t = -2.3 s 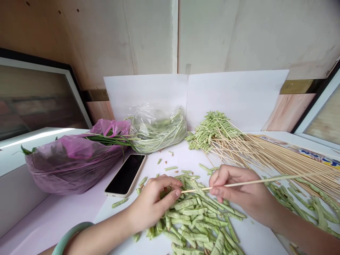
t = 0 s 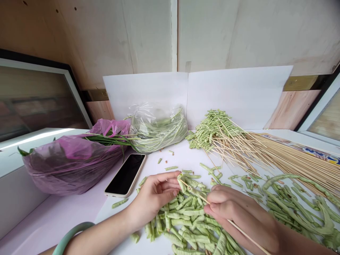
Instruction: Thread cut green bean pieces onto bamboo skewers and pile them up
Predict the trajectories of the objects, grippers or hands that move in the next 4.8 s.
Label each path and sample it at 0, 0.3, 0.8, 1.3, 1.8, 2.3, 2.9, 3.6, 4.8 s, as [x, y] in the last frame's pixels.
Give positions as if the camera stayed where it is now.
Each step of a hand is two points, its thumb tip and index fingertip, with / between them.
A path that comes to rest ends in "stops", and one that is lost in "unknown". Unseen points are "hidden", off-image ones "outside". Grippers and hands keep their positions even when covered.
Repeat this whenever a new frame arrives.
bamboo skewer: [226, 218] [231, 222] [254, 206] [254, 207] [245, 216] [234, 217] [224, 217] [233, 220] [248, 214]
cut green bean piece: [195, 193] [197, 197] [207, 178] [207, 178] [202, 193] [200, 194] [198, 196] [199, 196] [205, 188]
cut green bean piece: [182, 184] [189, 189] [201, 179] [202, 180] [197, 196] [196, 198] [195, 200] [195, 194] [201, 193]
cut green bean piece: hidden hidden hidden hidden [175, 179] [173, 183] [179, 177] [189, 194] [193, 192]
left hand: [184, 193]/[185, 175] [187, 208]/[192, 185] [194, 232]/[205, 212] [183, 195]/[193, 198] [180, 183]/[177, 179] [182, 185]/[180, 181] [179, 184]/[178, 178] [183, 193]/[187, 185] [176, 177]/[172, 181]
right hand: [214, 207]/[221, 227] [210, 203]/[212, 219] [224, 187]/[227, 198] [224, 188]/[226, 199] [223, 203]/[227, 214] [220, 206]/[221, 222] [221, 215]/[219, 231] [214, 207]/[216, 220] [230, 203]/[230, 212]

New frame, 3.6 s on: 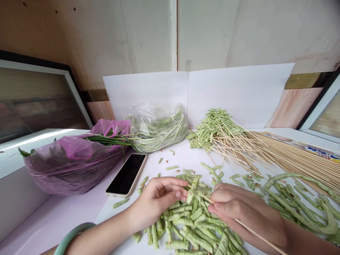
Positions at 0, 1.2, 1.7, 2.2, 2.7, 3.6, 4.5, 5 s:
bamboo skewer: [235, 220] [251, 214] [247, 218] [247, 218] [249, 216] [245, 218] [252, 223] [255, 224]
cut green bean piece: [201, 196] [206, 188] [205, 195] [205, 195] [206, 193] [205, 195] [206, 202] [209, 202]
cut green bean piece: [196, 194] [202, 193] [200, 199] [201, 199] [201, 197] [200, 200] [201, 206] [205, 202]
cut green bean piece: [191, 193] [194, 191] [193, 197] [193, 197] [194, 195] [193, 197] [193, 203] [197, 206]
cut green bean piece: hidden [173, 175] [174, 179] [175, 178] [175, 180] [174, 179] [178, 187] [178, 188]
left hand: [184, 192]/[189, 185] [177, 177]/[173, 181] [180, 179]/[175, 176] [180, 178]/[179, 176] [180, 180]/[180, 176] [181, 179]/[179, 175] [180, 187]/[181, 179] [181, 188]/[182, 180]
right hand: [216, 206]/[218, 220] [231, 203]/[232, 212] [230, 209]/[229, 218] [228, 208]/[232, 221] [229, 206]/[233, 217] [224, 206]/[233, 224] [224, 208]/[238, 229] [222, 212]/[236, 222]

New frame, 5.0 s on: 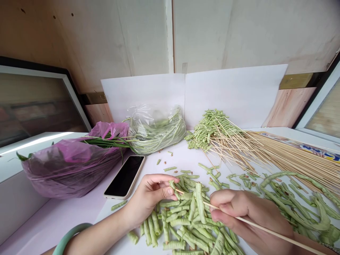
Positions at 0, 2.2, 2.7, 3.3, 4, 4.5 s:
bamboo skewer: [246, 222] hidden hidden [216, 223] [233, 175] [236, 159]
cut green bean piece: [204, 202] hidden hidden [184, 206] [185, 184] [200, 173]
cut green bean piece: [200, 202] hidden hidden [181, 201] [181, 186] [196, 175]
cut green bean piece: [192, 206] hidden hidden [179, 200] [178, 186] [193, 176]
cut green bean piece: [174, 188] [174, 197] [181, 202] [176, 199] [176, 185] [190, 176]
left hand: [177, 189]/[178, 181] [173, 198]/[173, 195] [181, 219]/[180, 204] [183, 217]/[180, 193] [173, 178]/[173, 174] [164, 195]/[177, 186]

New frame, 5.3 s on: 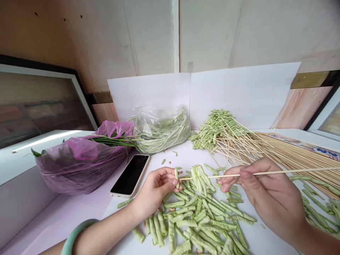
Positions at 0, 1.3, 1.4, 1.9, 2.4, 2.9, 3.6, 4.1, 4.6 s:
bamboo skewer: [258, 174] [252, 178] [244, 182] [224, 177] [217, 179] [221, 178] [242, 160] [242, 162] [250, 172]
cut green bean piece: [206, 178] [200, 189] [197, 193] [193, 185] [190, 185] [189, 185] [206, 162] [206, 165] [201, 174]
cut green bean piece: [202, 180] [196, 191] [193, 194] [190, 189] [187, 187] [186, 187] [203, 164] [202, 166] [197, 176]
cut green bean piece: [198, 180] [193, 191] [190, 195] [187, 190] [184, 189] [183, 189] [199, 164] [199, 167] [194, 177]
cut green bean piece: [194, 178] [189, 190] [187, 194] [183, 188] [180, 187] [180, 188] [196, 164] [196, 166] [190, 176]
cut green bean piece: [177, 178] [180, 190] [182, 193] [180, 187] [175, 184] [175, 185] [193, 164] [192, 166] [187, 176]
left hand: [184, 180]/[179, 181] [189, 193]/[182, 192] [190, 196]/[182, 193] [190, 198]/[181, 189] [187, 189]/[176, 182] [184, 186]/[174, 180] [175, 204]/[179, 207] [178, 174]/[175, 181] [176, 171]/[174, 171]
right hand: [243, 170]/[246, 177] [230, 181]/[236, 187] [226, 182]/[232, 190] [221, 173]/[227, 184] [216, 172]/[221, 184] [215, 172]/[219, 182] [235, 155]/[241, 162] [237, 157]/[242, 166] [238, 168]/[242, 182]

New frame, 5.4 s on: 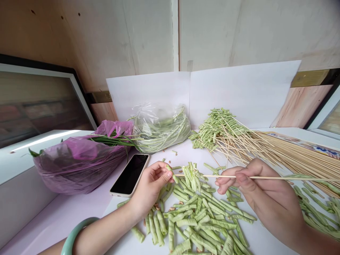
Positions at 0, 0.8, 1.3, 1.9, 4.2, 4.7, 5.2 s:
bamboo skewer: [255, 178] [255, 181] [235, 174] [216, 173] hidden hidden hidden
cut green bean piece: [199, 176] [196, 181] [195, 182] [182, 180] hidden hidden hidden
cut green bean piece: [195, 178] [193, 182] [191, 184] [178, 182] hidden hidden hidden
cut green bean piece: [192, 178] [190, 183] [188, 185] [175, 183] hidden hidden hidden
cut green bean piece: [189, 178] [187, 182] [184, 185] [171, 182] hidden hidden hidden
cut green bean piece: [186, 177] [183, 181] [181, 185] [168, 181] hidden hidden hidden
cut green bean piece: [172, 174] [175, 179] [176, 183] [163, 178] hidden hidden hidden
left hand: [173, 171]/[170, 173] [179, 177]/[173, 177] [181, 180]/[176, 181] [179, 177]/[175, 172] [172, 170]/[169, 162] [173, 171]/[171, 164] [174, 173]/[173, 167]
right hand: [238, 171]/[237, 184] [232, 177]/[234, 190] [223, 169]/[229, 181] [221, 166]/[222, 174] [289, 153]/[291, 151] unknown

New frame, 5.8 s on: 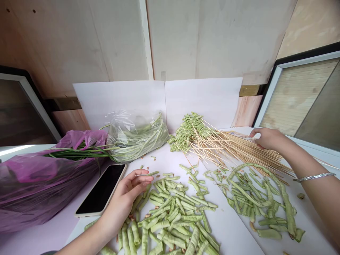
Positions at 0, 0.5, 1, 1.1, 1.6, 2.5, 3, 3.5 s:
bamboo skewer: hidden [247, 107] [227, 128] [238, 140] [208, 158] [204, 172] [202, 196] [201, 201]
left hand: [149, 180]/[149, 174] [153, 190]/[157, 184] [152, 205]/[162, 195] [155, 206]/[162, 197] [163, 207]/[168, 190] [154, 182]/[151, 184] [151, 182]/[155, 177] [150, 181]/[153, 175]
right hand: [250, 139]/[252, 139] [234, 119]/[238, 109] [267, 110]/[231, 125] [228, 133]/[214, 136] [192, 161]/[193, 164] [203, 170]/[188, 174] [194, 195]/[188, 203] [196, 202]/[186, 206]

